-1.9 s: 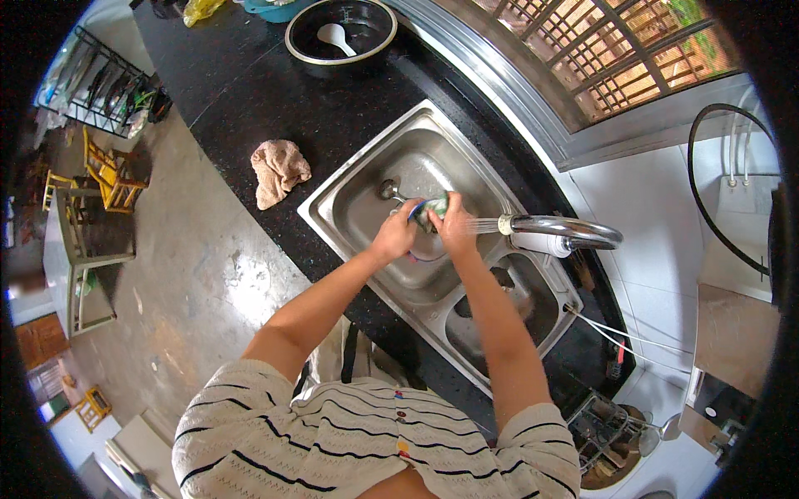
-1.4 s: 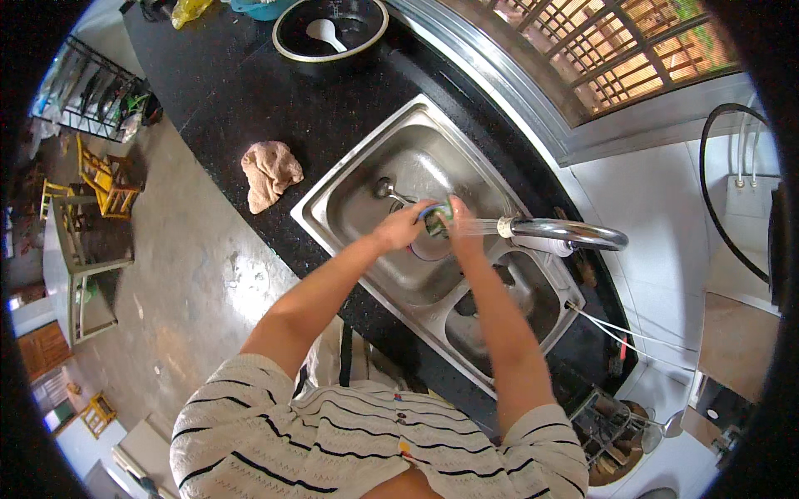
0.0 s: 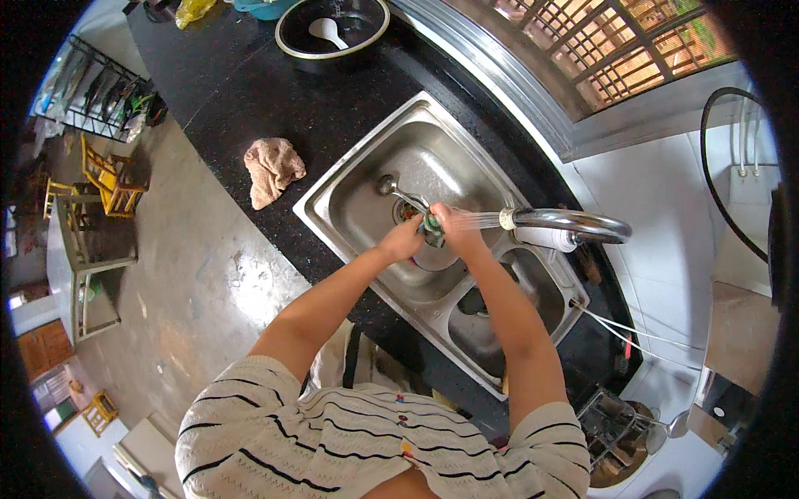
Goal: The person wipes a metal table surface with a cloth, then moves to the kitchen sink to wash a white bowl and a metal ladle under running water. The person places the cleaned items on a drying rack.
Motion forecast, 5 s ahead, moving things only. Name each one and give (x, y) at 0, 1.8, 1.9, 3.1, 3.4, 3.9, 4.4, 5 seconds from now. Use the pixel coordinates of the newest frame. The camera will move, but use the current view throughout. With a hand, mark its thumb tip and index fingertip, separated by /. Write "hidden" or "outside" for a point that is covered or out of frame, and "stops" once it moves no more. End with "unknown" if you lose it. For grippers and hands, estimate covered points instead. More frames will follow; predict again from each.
white bowl with blue pattern: (431, 240) (438, 213) (441, 214) (332, 121) stops
metal ladle: (407, 198) (407, 198) (407, 198) (408, 210) (415, 202) (431, 204) (438, 223) (448, 204)
green and white dishcloth: (432, 230) (445, 256) (446, 259) (420, 247) (414, 244) (439, 258) (447, 216) (457, 221)
left hand: (419, 232)/(425, 214) (443, 215)/(444, 214) (445, 217)/(446, 215) (325, 145)/(321, 143) (320, 133)/(317, 141) (437, 209)/(435, 200) (445, 240)/(449, 235) (445, 203)/(450, 214)
right hand: (438, 218)/(439, 209) (450, 224)/(453, 222) (451, 225)/(455, 224) (423, 221)/(428, 218) (413, 222)/(419, 221) (435, 254)/(444, 240) (441, 218)/(451, 198) (470, 191)/(454, 194)

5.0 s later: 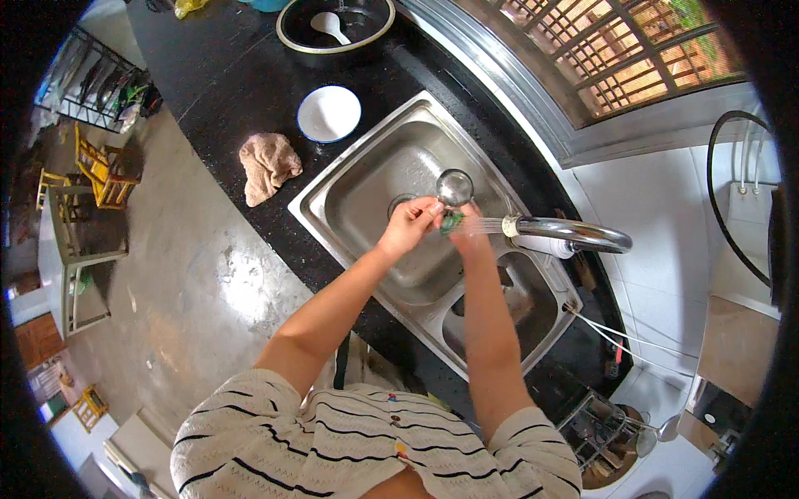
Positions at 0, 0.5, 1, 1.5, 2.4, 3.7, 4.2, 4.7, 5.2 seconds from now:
metal ladle: (443, 206) (446, 221) (443, 198) (446, 198) (435, 202) (423, 206) (420, 208) (434, 204) (459, 234)
green and white dishcloth: (451, 222) (456, 202) (450, 209) (443, 217) (424, 227) (446, 218) (452, 215) (449, 209) (459, 221)
left hand: (440, 204)/(445, 215) (432, 231)/(427, 247) (428, 211)/(430, 229) (431, 214)/(431, 232) (390, 178)/(434, 209) (407, 221)/(411, 211) (395, 225)/(413, 204) (428, 221)/(427, 207) (447, 246)/(445, 252)
right hand: (464, 191)/(448, 194) (473, 185)/(469, 187) (452, 193)/(451, 197) (439, 206)/(445, 202) (426, 235)/(423, 224) (473, 189)/(453, 193) (472, 183)/(462, 186) (455, 199)/(451, 197) (475, 215)/(474, 210)

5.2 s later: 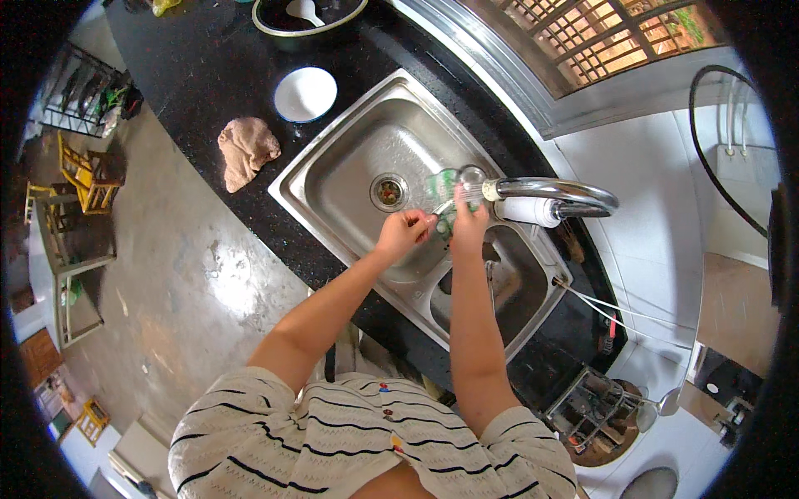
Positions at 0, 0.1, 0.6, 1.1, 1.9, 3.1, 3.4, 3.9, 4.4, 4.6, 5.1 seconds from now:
metal ladle: (443, 207) (438, 202) (448, 220) (453, 186) (302, 106) (273, 124) stops
green and white dishcloth: (443, 195) (428, 198) (441, 213) (445, 216) (435, 185) (445, 191) (432, 181) (415, 188) (427, 175) (431, 189) (435, 212)
left hand: (432, 221)/(431, 228) (425, 215)/(424, 216) (463, 191)/(462, 189) (457, 190)/(458, 191) (311, 122)/(300, 102) (435, 169)/(450, 177) (433, 169)/(447, 177) (398, 163)/(403, 170) (401, 149)/(376, 154) (422, 165)/(436, 187) (443, 192)/(449, 214)
right hand: (459, 188)/(459, 184) (445, 190)/(447, 185) (438, 209)/(439, 203) (447, 214)/(450, 214) (444, 186)/(441, 181) (461, 182)/(465, 172) (420, 181)/(436, 174) (422, 197)/(426, 180) (455, 178)/(455, 167) (445, 198)/(442, 188) (450, 186)/(446, 180)

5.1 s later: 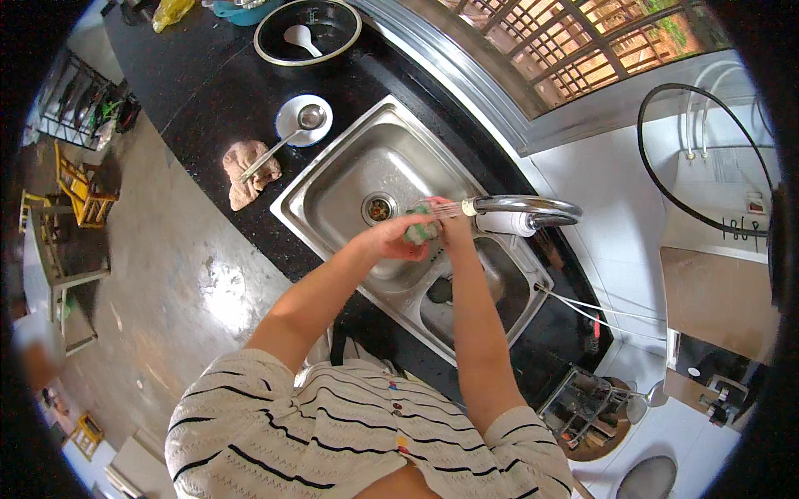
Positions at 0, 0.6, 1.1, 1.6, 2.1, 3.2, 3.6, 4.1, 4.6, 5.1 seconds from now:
white bowl with blue pattern: (303, 121) (303, 121) (303, 121) (303, 121) (303, 121) (303, 121) (303, 121) (303, 121) (305, 123) (150, 134)
metal ladle: (276, 147) (276, 147) (276, 147) (276, 147) (276, 147) (276, 147) (276, 147) (276, 147) (309, 141) outside
green and white dishcloth: (421, 227) (425, 237) (429, 247) (433, 255) (420, 260) (549, 253) (532, 181) (551, 202) stops
left hand: (427, 209)/(433, 229) (438, 247)/(436, 252) (423, 257)/(416, 256) (429, 274)/(419, 253) (423, 276)/(418, 257) (530, 264)/(527, 241) (452, 204)/(455, 177) (297, 124)/(284, 109) (317, 142)/(326, 132) (166, 166)/(169, 149)
right hand: (434, 203)/(430, 198) (418, 195)/(408, 192) (438, 216)/(432, 225) (521, 246)/(510, 236) (451, 258)/(458, 237) (592, 224)/(606, 218) (562, 145)/(564, 132) (312, 162)/(310, 170) (313, 171)/(306, 173) outside

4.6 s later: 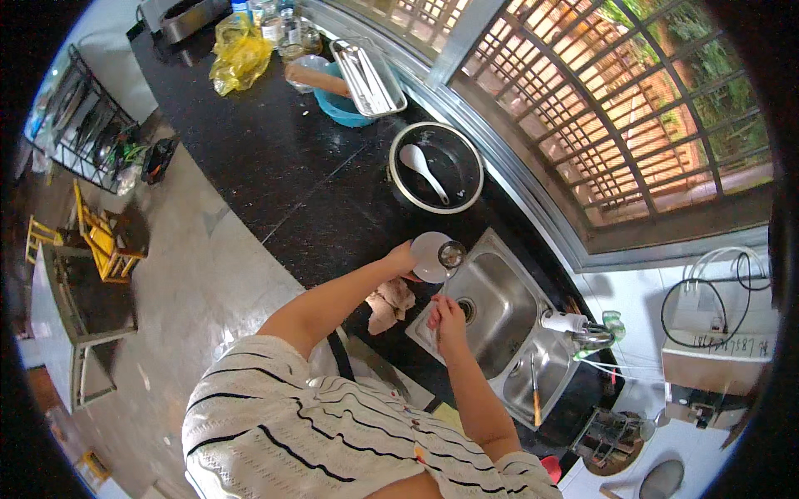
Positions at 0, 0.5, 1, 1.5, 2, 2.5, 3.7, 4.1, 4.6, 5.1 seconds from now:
white bowl with blue pattern: (432, 257) (281, 265) (213, 302) (187, 337) (198, 336) (293, 306) (347, 232) (342, 210) (294, 236) hidden
metal ladle: (447, 281) (387, 99) (354, 95) stops
yellow-green cabinet door: hidden hidden (301, 312) (291, 291) (309, 345) (309, 345) (309, 345) (309, 345) (309, 345) (325, 335)
yellow-green cabinet door: hidden hidden (240, 227) (240, 227) (240, 227) (240, 227) (236, 233) (203, 250) (220, 229) (219, 225)
left hand: (423, 260)/(422, 246) (280, 287)/(270, 261) (231, 320)/(220, 300) (212, 346)/(204, 331) (223, 341)/(219, 328) (278, 332)/(271, 305) (255, 252)/(262, 247) (208, 263)/(212, 260) (245, 265)/(243, 262) (253, 256)/(254, 244)
right hand: (441, 299)/(432, 299) (380, 101)/(386, 94) (281, 257)/(288, 256) (334, 306)/(321, 295) (243, 342)/(244, 325) (328, 316)/(322, 309) (365, 233)/(355, 238) (364, 211)/(353, 215) (285, 342)/(298, 354) (296, 325)/(294, 322)

